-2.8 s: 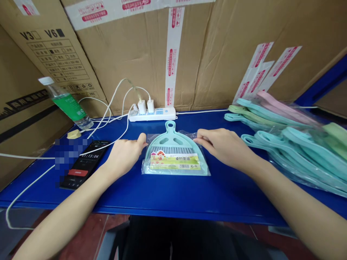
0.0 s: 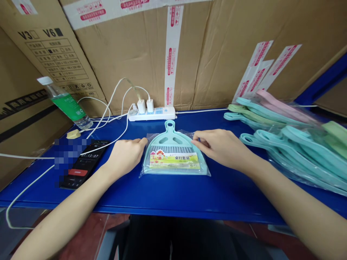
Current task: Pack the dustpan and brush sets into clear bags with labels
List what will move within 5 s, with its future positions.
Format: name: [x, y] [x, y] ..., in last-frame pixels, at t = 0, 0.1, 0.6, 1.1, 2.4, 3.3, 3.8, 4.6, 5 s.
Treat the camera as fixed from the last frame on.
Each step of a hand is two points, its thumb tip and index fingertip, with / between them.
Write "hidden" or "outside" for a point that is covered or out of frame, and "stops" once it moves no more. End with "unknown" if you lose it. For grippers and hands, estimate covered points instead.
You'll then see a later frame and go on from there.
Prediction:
colorful paper label: [174, 160] [174, 160] [173, 160] [171, 161] [174, 167] [171, 163] [175, 163] stops
left hand: [140, 146]/[141, 148] [140, 146]/[141, 148] [164, 171]/[163, 160] [156, 162]/[162, 162] [159, 167]/[163, 170] [156, 164]/[170, 165] [142, 162]/[157, 165] [152, 160]/[146, 167] [151, 160]/[145, 166]
right hand: [194, 141]/[198, 148] [194, 141]/[199, 148] [183, 166]/[182, 163] [182, 163]/[178, 165] [188, 166]/[179, 166] [187, 168]/[172, 171] [199, 162]/[187, 171] [206, 157]/[196, 167] [197, 160]/[206, 168]

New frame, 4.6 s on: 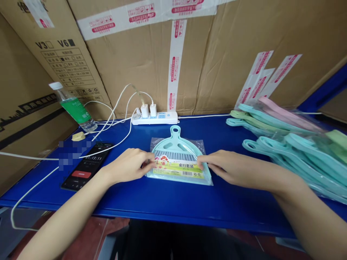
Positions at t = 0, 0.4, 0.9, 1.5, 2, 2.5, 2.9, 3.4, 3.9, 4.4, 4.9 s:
left hand: [155, 164]/[149, 171] [154, 164]/[148, 169] [154, 163]/[148, 169] [154, 163]/[148, 169] [153, 162]/[151, 164] [153, 161]/[155, 161] [154, 158]/[154, 159] [154, 156]/[153, 158] [157, 156]/[149, 160] [155, 154]/[150, 158] [152, 154]/[151, 156]
right hand: [209, 163]/[199, 172] [200, 165]/[209, 174] [202, 163]/[209, 171] [204, 165]/[208, 172] [201, 161]/[210, 169] [200, 160]/[210, 168] [199, 157]/[214, 164] [198, 153]/[214, 161] [199, 152]/[212, 160] stops

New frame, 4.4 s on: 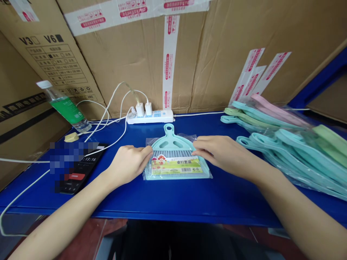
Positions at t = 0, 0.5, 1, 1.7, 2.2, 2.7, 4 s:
clear plastic bag: [175, 157] [175, 158] [175, 158] [175, 163] [175, 165] [176, 165] [172, 153]
colorful paper label: [176, 165] [176, 165] [177, 166] [176, 166] [175, 166] [175, 166] [171, 158]
left hand: [150, 153]/[145, 158] [147, 153]/[147, 156] [156, 159]/[153, 164] [161, 186]/[168, 185] [160, 178]/[169, 182] [161, 210]/[167, 192] [144, 156]/[156, 159]
right hand: [194, 149]/[206, 156] [192, 149]/[205, 156] [191, 149]/[203, 157] [189, 153]/[198, 162] [192, 191]/[198, 180] [206, 210]/[200, 185] [201, 161]/[181, 157]

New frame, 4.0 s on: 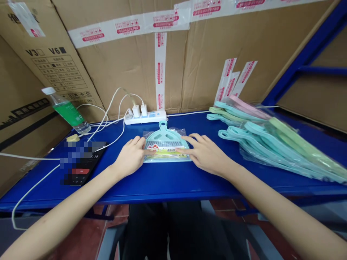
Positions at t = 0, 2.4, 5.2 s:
light blue dustpan and brush set: [165, 143] [163, 144] [138, 145]
clear plastic bag: [166, 147] [165, 147] [138, 149]
colorful paper label: [166, 151] [166, 154] [139, 154]
blue and green bagged dustpan stack: [274, 147] [259, 149] [192, 147]
left hand: [142, 151]/[153, 153] [147, 161]/[157, 158] [122, 161]/[132, 154]
right hand: [190, 151]/[174, 150] [277, 140]/[258, 132] unknown

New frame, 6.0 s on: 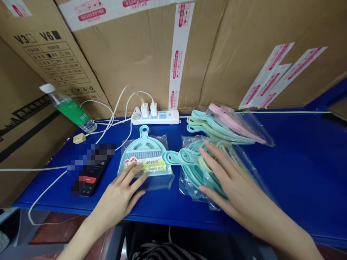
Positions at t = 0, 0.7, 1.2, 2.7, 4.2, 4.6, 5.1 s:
light blue dustpan and brush set: [144, 153] [142, 138] [141, 140] [142, 146] [160, 152] [171, 159] [167, 171]
clear plastic bag: [146, 161] [143, 141] [144, 144] [146, 152] [166, 161] [177, 164] [176, 174]
colorful paper label: [146, 165] [148, 143] [145, 147] [145, 150] [169, 158] [185, 160] [183, 174]
blue and green bagged dustpan stack: [209, 170] [223, 175] [222, 175] [319, 178] [330, 188] stops
left hand: [142, 187]/[148, 175] [150, 154]/[151, 151] [156, 164]/[154, 170] [265, 163]/[251, 148] [128, 142]/[137, 136] [149, 154]/[150, 152] [142, 170]/[147, 165]
right hand: [200, 185]/[198, 149] [266, 167]/[250, 155] [257, 173]/[242, 165] outside/[335, 171] [184, 165]/[183, 166] [194, 159]/[187, 158] [181, 172]/[190, 167]

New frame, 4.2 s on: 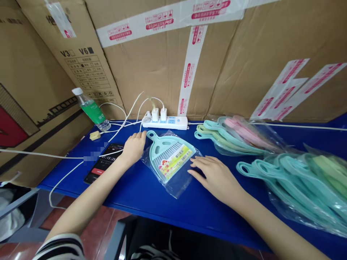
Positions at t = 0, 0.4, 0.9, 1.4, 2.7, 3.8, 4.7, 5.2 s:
light blue dustpan and brush set: [168, 153] [177, 161] [173, 172] [153, 187] [184, 160] [190, 174] [185, 173] [187, 172]
clear plastic bag: [172, 162] [182, 166] [180, 175] [164, 191] [162, 164] [122, 137] stops
colorful paper label: [175, 160] [190, 164] [188, 176] [171, 135] [167, 132] stops
pink-topped bagged dustpan stack: [239, 136] [239, 136] [239, 136] [239, 136] [239, 136] [239, 136] [253, 134] [272, 136]
left hand: [139, 141]/[147, 137] [156, 153]/[158, 152] [150, 167]/[154, 163] [130, 183]/[137, 177] [149, 163]/[164, 157] [165, 167]/[170, 159] [158, 165]/[166, 160] [166, 167]/[167, 162]
right hand: [190, 168]/[189, 169] [200, 163]/[193, 162] [186, 174]/[195, 170] [177, 136]/[168, 134] [205, 153]/[202, 149] [226, 153]/[213, 139] [198, 126]/[195, 124] [207, 125]/[206, 122]

